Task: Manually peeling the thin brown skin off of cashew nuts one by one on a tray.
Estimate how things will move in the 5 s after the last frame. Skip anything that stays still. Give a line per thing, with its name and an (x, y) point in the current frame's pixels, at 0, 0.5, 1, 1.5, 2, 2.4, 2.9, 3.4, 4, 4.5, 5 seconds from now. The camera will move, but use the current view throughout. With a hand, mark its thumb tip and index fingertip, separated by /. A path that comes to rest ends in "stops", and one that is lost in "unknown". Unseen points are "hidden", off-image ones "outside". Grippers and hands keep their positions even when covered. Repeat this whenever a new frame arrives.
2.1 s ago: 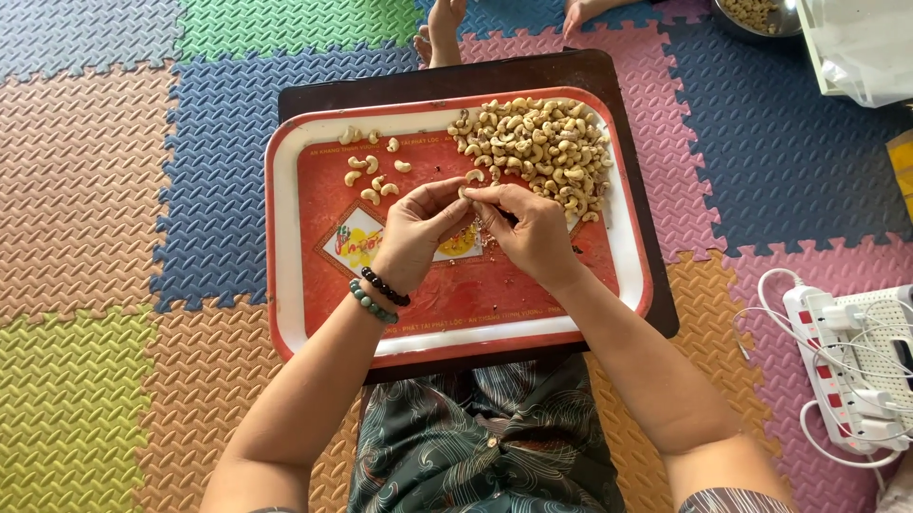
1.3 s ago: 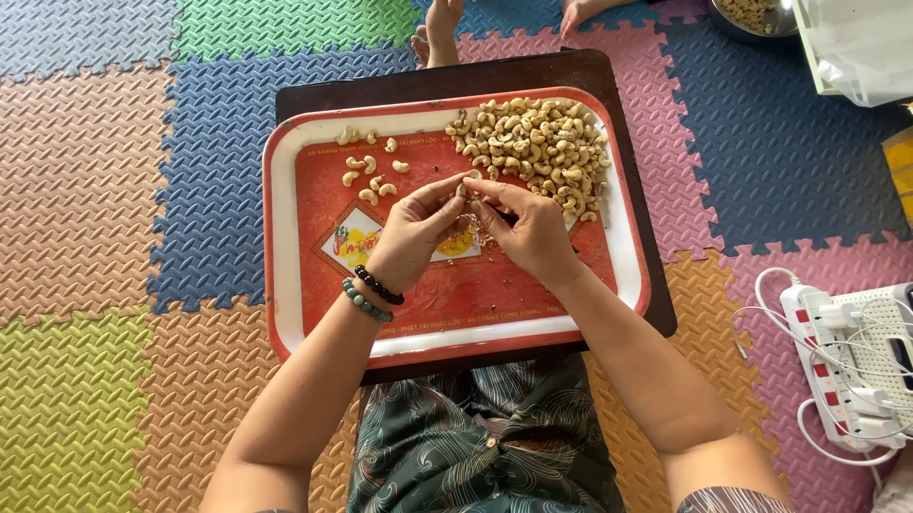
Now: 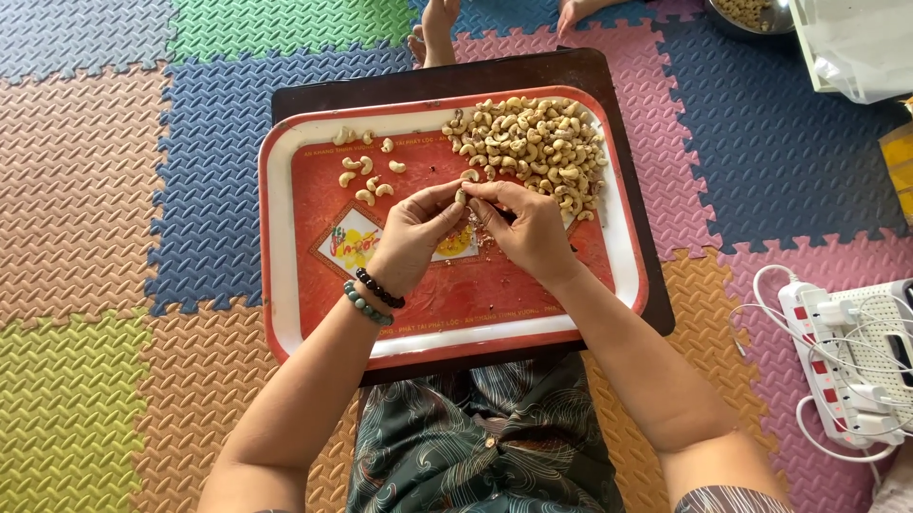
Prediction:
cashew nut: (461, 195) (460, 194) (457, 186) (459, 186) (465, 186) (466, 192) (466, 189) (465, 191) (420, 181) (385, 173) (385, 173)
cashew nut: (469, 174) (469, 174) (469, 174) (469, 174) (469, 174) (469, 174) (469, 174) (469, 174) (469, 174) (468, 171) (443, 175)
small dark peeling knife: (504, 212) (505, 212) (503, 216) (506, 215) (507, 211) (504, 215) (507, 213) (506, 213) (535, 170) (485, 172) (506, 191)
left hand: (460, 203)/(460, 179) (461, 203)/(461, 176) (452, 194)/(455, 174) (456, 194)/(457, 175) (458, 197)/(460, 177) (460, 198)/(460, 180) (457, 198)/(459, 178) (464, 200)/(459, 182) (450, 193)/(451, 185) (438, 190)/(437, 163) (442, 185)/(442, 169)
right hand: (466, 200)/(461, 186) (470, 200)/(465, 185) (470, 204)/(464, 178) (469, 203)/(463, 177) (474, 198)/(469, 177) (475, 201)/(467, 184) (473, 204)/(468, 177) (474, 199)/(469, 179) (515, 170)/(511, 133) (472, 181)/(462, 140) (477, 175)/(461, 165)

